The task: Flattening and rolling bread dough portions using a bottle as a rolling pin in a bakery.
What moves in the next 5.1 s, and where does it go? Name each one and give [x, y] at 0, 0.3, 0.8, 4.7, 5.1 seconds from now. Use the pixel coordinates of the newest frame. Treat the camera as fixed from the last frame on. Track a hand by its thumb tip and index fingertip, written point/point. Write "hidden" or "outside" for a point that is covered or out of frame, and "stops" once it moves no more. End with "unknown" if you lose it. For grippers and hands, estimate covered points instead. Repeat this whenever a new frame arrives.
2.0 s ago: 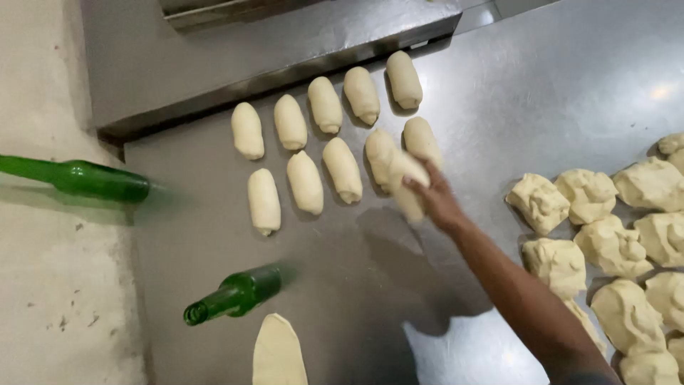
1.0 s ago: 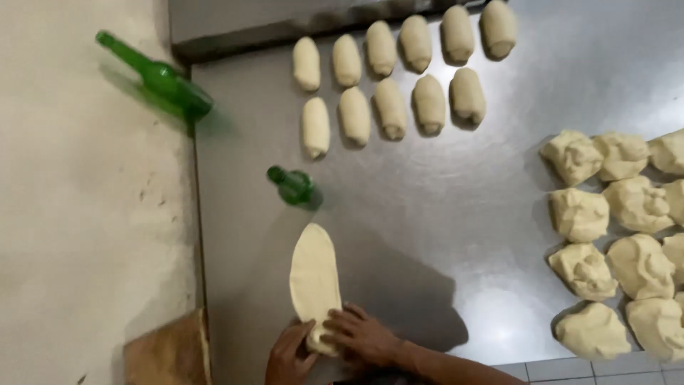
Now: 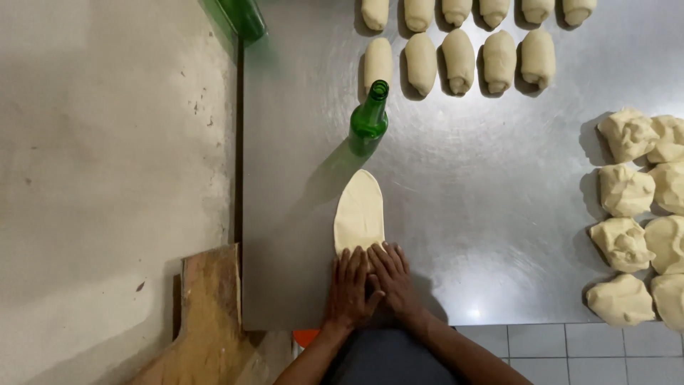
green glass bottle: [369, 121] [369, 121] [369, 121] [401, 287] [425, 318]
piece of bread dough: [359, 216] [359, 203] [363, 187] [584, 60] [584, 60]
left hand: [383, 281]/[365, 251] [367, 231]/[357, 224] [349, 178]/[352, 170] [414, 286]/[397, 281] [470, 329]/[435, 309]
right hand: [369, 273]/[369, 250] [376, 230]/[376, 228] [385, 174]/[382, 162] outside outside

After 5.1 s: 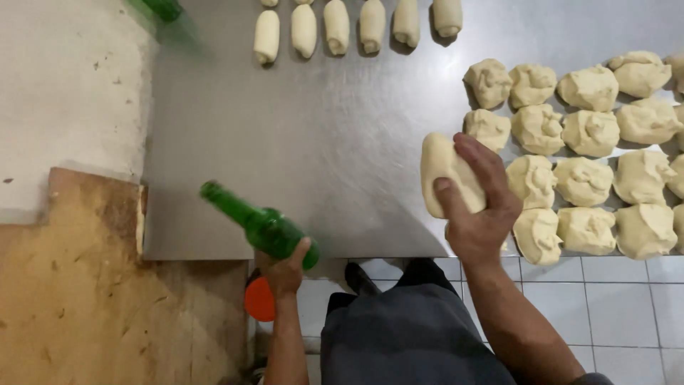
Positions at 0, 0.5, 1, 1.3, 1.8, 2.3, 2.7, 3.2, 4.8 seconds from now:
green glass bottle: [267, 229] [393, 199] [386, 139] [382, 139] [388, 152] [388, 238] [378, 117] [387, 208] hidden
piece of bread dough: [447, 174] [376, 196] [378, 185] [379, 185] [374, 175] [373, 187] [374, 181] [370, 172] hidden
left hand: [308, 240]/[283, 225] [378, 218]/[378, 178] [379, 126]/[368, 133] [376, 152]/[368, 134] [379, 127]/[364, 119] [374, 247]/[368, 222] [358, 102]/[352, 107] [380, 215]/[365, 185] unknown
right hand: [439, 183]/[448, 149] [399, 213]/[402, 195] [390, 129]/[395, 132] [389, 146]/[384, 133] [393, 150]/[394, 140] [393, 255]/[392, 215] [374, 103]/[378, 103] [382, 230]/[384, 196] outside

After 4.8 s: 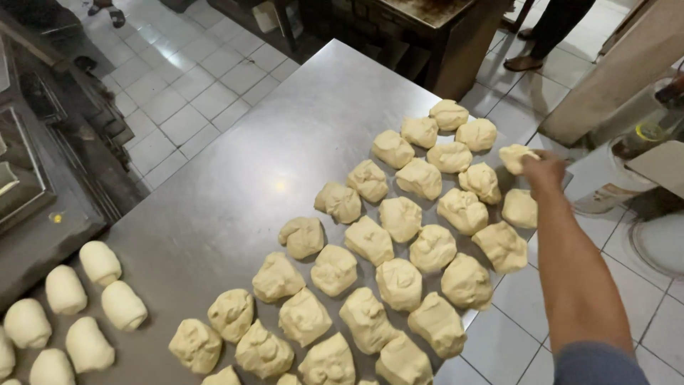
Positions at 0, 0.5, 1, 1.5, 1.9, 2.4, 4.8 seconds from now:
piece of bread dough: [517, 158] outside outside outside outside outside hidden
right hand: [523, 159]/[526, 152] outside outside outside outside outside [464, 235]/[471, 225]

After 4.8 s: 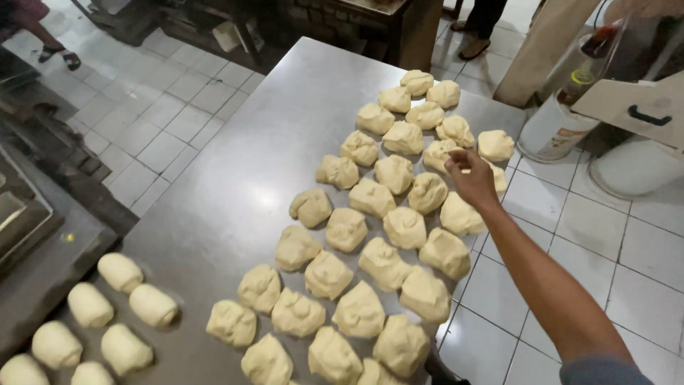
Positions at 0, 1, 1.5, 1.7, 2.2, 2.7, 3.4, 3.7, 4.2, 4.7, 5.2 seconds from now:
piece of bread dough: [444, 94] [452, 90] [462, 249] outside outside outside outside outside outside outside outside
right hand: [447, 164]/[451, 157] [458, 91]/[463, 91] [492, 226]/[467, 216] outside outside outside outside outside outside outside outside

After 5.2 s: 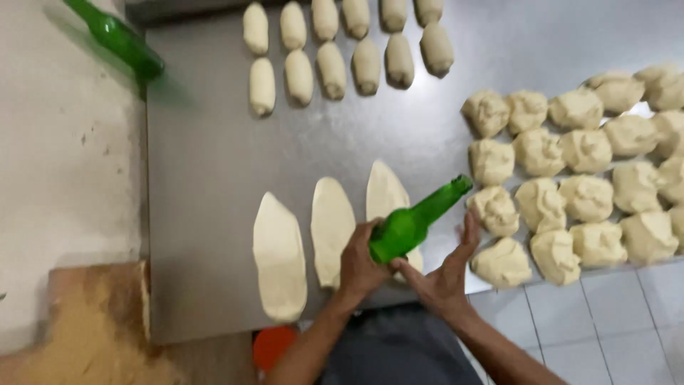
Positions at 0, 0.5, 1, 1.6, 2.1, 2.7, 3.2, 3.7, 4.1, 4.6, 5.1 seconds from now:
green glass bottle: [408, 227] [452, 145] [454, 139] stops
piece of bread dough: [387, 201] [387, 201] [387, 219] [384, 213] [385, 208] [383, 210] [382, 206] [381, 199] [382, 178] [386, 165] [382, 153]
left hand: [407, 260]/[383, 221] [425, 257]/[408, 221] [407, 285]/[406, 254] [417, 266]/[399, 238] [419, 261]/[396, 234] [401, 243]/[392, 231] [396, 230]/[383, 216] [381, 213]/[375, 202] [366, 163]/[369, 161] [368, 136]/[372, 134] [388, 146]/[380, 137]
right hand: [390, 259]/[437, 219] [430, 160]/[468, 134] [417, 285]/[411, 250] [404, 249]/[404, 236] [403, 251]/[402, 231] [398, 248]/[398, 232] [400, 228]/[398, 216] [400, 215]/[398, 205] [399, 160]/[392, 167] [400, 133]/[389, 131] [401, 119]/[388, 118]

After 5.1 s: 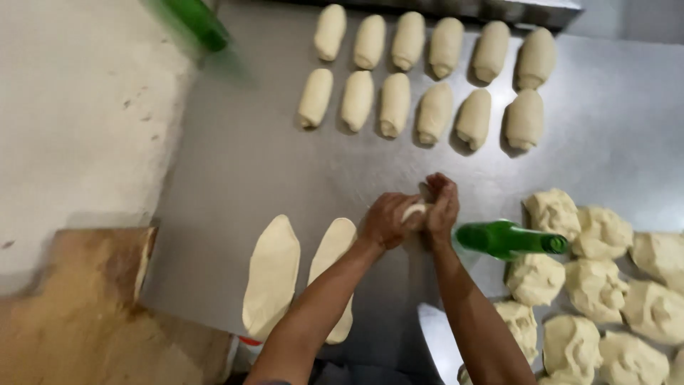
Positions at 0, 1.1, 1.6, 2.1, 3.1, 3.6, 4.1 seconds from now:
piece of bread dough: [414, 213] [150, 264] [155, 272] stops
piece of bread dough: [332, 262] [332, 262] [332, 280] [333, 272] [342, 242] [349, 223] [310, 212]
left hand: [421, 215]/[417, 199] [167, 266]/[130, 257] [292, 344]/[287, 310] [325, 362]/[327, 318] [315, 217]/[325, 212] [327, 196]/[338, 194] [309, 222]/[304, 204]
right hand: [450, 186]/[437, 176] [359, 298]/[361, 290] [318, 353]/[323, 320] [327, 334]/[330, 309] [369, 224]/[365, 213] [384, 195]/[375, 186] [389, 259]/[386, 253]

